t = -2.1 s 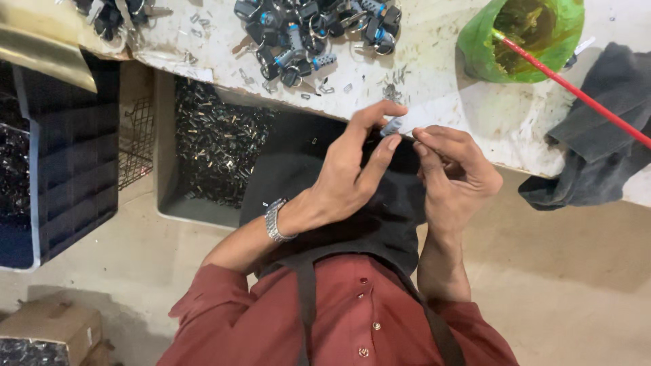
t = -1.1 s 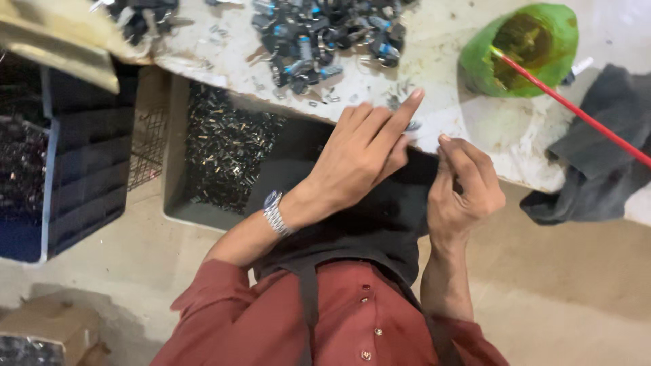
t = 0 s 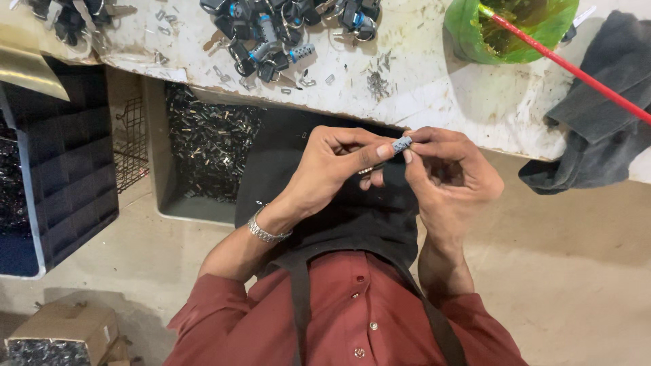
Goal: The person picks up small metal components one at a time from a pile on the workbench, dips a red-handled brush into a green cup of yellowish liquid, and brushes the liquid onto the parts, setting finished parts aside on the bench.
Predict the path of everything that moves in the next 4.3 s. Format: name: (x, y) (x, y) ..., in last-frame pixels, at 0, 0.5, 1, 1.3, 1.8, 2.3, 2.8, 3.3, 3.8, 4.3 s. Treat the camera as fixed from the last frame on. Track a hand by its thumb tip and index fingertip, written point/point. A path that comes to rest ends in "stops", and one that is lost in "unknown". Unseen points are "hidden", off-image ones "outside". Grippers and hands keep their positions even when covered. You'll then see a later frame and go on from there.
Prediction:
red-handled brush: (572, 68) (572, 68) (648, 102) (540, 137) (642, 77) (637, 156) (570, 116) (549, 122) stops
green cup: (511, 26) (511, 26) (511, 26) (511, 26) (511, 26) (506, 29) (488, 48) stops
lock cylinder with keys: (395, 149) (386, 143) (383, 117) (402, 113) (239, 128) hidden hidden hidden hidden hidden
left hand: (386, 149)/(397, 147) (380, 144)/(392, 138) (371, 117)/(387, 120) (382, 109)/(399, 119) (240, 124)/(229, 106) (474, 88)/outside (441, 106)/outside (321, 56)/(336, 22) (322, 37)/(342, 4) (319, 8)/outside
right hand: (414, 153)/(424, 150) (602, 96)/(613, 75) outside (600, 159)/(562, 153) outside outside/(635, 149) (569, 110)/(547, 105) (404, 150)/(422, 129) (396, 140)/(401, 132) (402, 144)/(407, 142)

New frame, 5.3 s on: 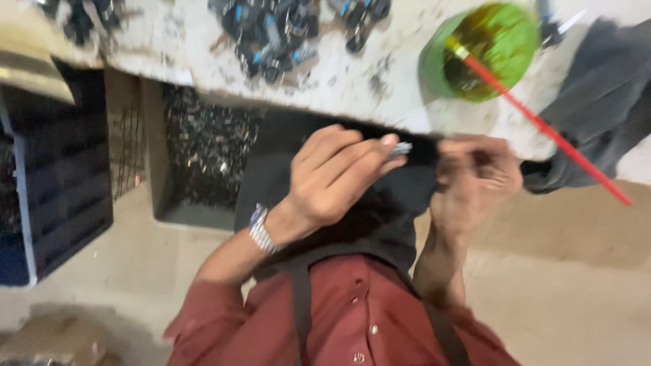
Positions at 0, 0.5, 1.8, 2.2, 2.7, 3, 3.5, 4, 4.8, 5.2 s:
red-handled brush: (539, 122) (518, 152) (551, 114) (551, 114) (551, 114) (551, 114) (551, 114) (579, 146) (525, 111) (560, 121)
lock cylinder with keys: (397, 149) (387, 125) hidden hidden hidden hidden hidden hidden hidden hidden
lock cylinder with keys: hidden hidden (319, 75) (329, 122) (361, 136) (383, 150) (397, 152) (380, 140) hidden hidden
left hand: (389, 156)/(385, 135) (385, 136)/(380, 109) (326, 89)/(314, 66) (326, 124)/(329, 101) (361, 151)/(355, 121) (377, 165)/(371, 138) (382, 170)/(384, 147) (380, 148)/(376, 123) (285, 125)/(268, 93) (293, 96)/(302, 80)
right hand: (466, 143)/(481, 135) (574, 171)/(535, 166) (397, 127)/(410, 102) (409, 128)/(411, 121) (419, 119)/(422, 111) (401, 147)/(409, 144) (401, 156)/(416, 154) (611, 167)/(575, 154) (519, 126)/(517, 121) (383, 144)/(401, 107)

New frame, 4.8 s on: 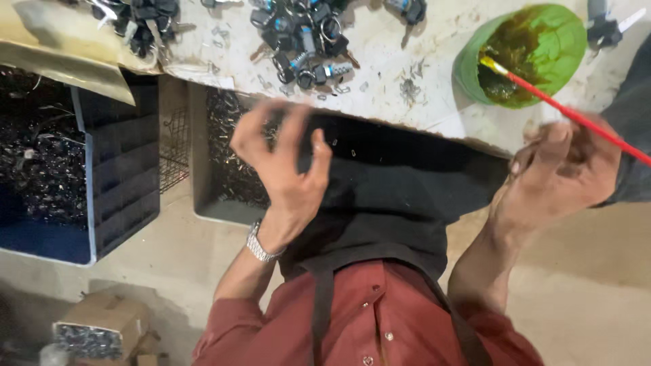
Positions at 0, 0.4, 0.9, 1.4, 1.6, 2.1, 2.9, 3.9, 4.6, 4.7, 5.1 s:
red-handled brush: (575, 115) (617, 127) (617, 127) (617, 127) (617, 127) (550, 169) (609, 118) (609, 118) (609, 118) (609, 118) (559, 153)
lock cylinder with keys: (330, 72) (335, 65) (397, 161) (427, 152) (421, 155) (416, 137) hidden hidden hidden hidden hidden
lock cylinder with keys: (293, 65) (293, 65) (293, 65) (293, 65) (293, 65) (293, 65) (313, 55) (404, 148) (412, 153) (400, 142) (405, 128)
left hand: (319, 127)/(305, 97) (328, 100)/(337, 84) (403, 174)/(395, 144) (410, 167)/(413, 145) (418, 161)/(413, 141) (415, 149)/(411, 123) (308, 64)/(298, 41) (400, 162)/(392, 135) (405, 164)/(399, 143) (401, 158)/(397, 131) (407, 139)/(400, 113)
right hand: (568, 132)/(566, 126) (417, 148)/(437, 111) (439, 160)/(442, 155) (437, 157)/(447, 157) (496, 137)/(496, 145) (611, 184)/(568, 181) (437, 151)/(452, 139) (437, 146)/(439, 143) (507, 133)/(528, 133) (573, 132)/(602, 116) (617, 166)/(581, 163)

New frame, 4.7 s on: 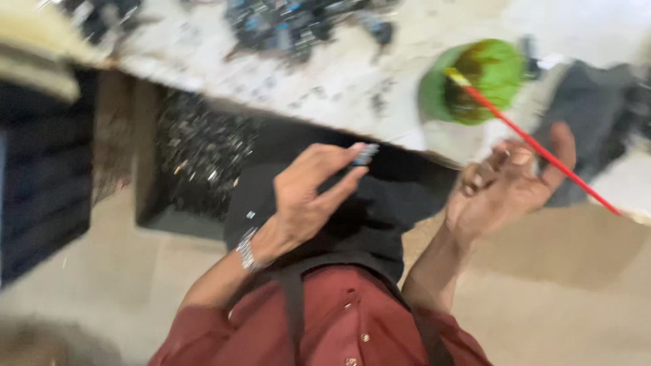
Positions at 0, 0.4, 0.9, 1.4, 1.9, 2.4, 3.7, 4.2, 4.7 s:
red-handled brush: (532, 141) (497, 171) (533, 146) (526, 145) stops
lock cylinder with keys: (362, 156) (368, 142) (340, 141) hidden hidden hidden hidden hidden hidden
lock cylinder with keys: hidden hidden hidden hidden (319, 115) (374, 163) hidden hidden hidden
lock cylinder with keys: hidden hidden hidden hidden (275, 60) (275, 60) (275, 60) (278, 62) (357, 148)
left hand: (363, 170)/(361, 144) (370, 153)/(364, 127) (339, 154)/(330, 131) (270, 46)/(293, 8) (310, 115)/(315, 90) (367, 179)/(364, 157) (270, 147)/(236, 122) (266, 80)/(271, 57) (354, 155)/(347, 134)
right hand: (507, 153)/(528, 140) (539, 183)/(512, 179) (575, 170)/(573, 164) (411, 157)/(415, 152) (372, 131)/(378, 121) (387, 160)/(393, 156) (535, 157)/(526, 146) (350, 143)/(359, 119) (390, 164)/(388, 157)

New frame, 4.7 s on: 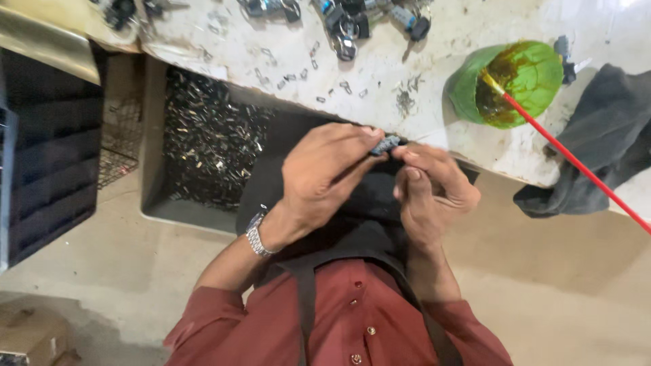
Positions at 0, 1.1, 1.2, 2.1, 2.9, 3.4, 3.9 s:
red-handled brush: (570, 155) (580, 188) (525, 187) (565, 153) stops
lock cylinder with keys: (384, 146) (397, 137) (396, 138) hidden hidden hidden hidden
lock cylinder with keys: hidden hidden hidden hidden (354, 43) (405, 166) (414, 169)
left hand: (380, 153)/(376, 131) (392, 149)/(391, 123) (393, 150)/(390, 124) (342, 65)/(345, 39) (353, 50)/(340, 30) (402, 176)/(401, 154) (397, 180)/(404, 166)
right hand: (412, 164)/(412, 157) (601, 202)/(566, 190) (558, 197)/(528, 192) (414, 158)/(424, 142) (425, 123)/(428, 119) (419, 165)/(429, 161) (419, 173)/(434, 170)

